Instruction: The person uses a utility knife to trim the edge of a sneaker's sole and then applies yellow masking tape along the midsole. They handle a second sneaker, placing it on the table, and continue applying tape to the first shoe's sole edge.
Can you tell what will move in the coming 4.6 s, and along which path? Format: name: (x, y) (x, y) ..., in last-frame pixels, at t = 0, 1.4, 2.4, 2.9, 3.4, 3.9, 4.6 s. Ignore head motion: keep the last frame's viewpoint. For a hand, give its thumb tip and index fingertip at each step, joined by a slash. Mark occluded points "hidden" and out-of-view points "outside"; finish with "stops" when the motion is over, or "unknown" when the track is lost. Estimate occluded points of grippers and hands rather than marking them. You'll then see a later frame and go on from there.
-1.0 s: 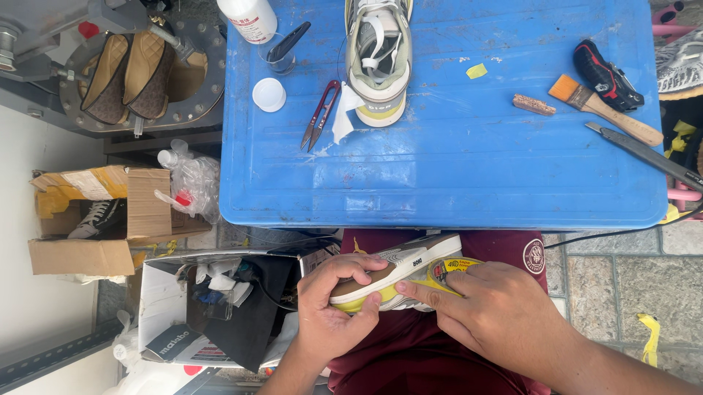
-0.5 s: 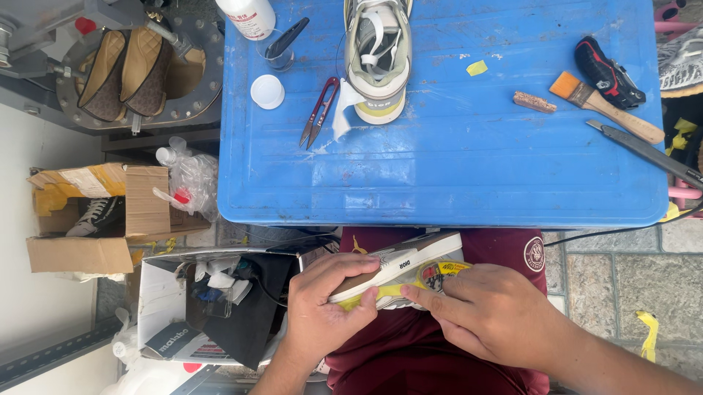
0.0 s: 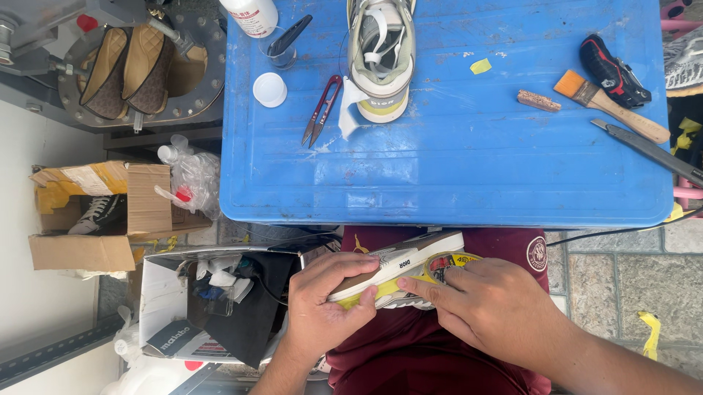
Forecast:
left hand: (376, 289)/(374, 263) (382, 283)/(369, 265) (378, 283)/(366, 266) (375, 283)/(368, 260) (382, 276)/(377, 253) stops

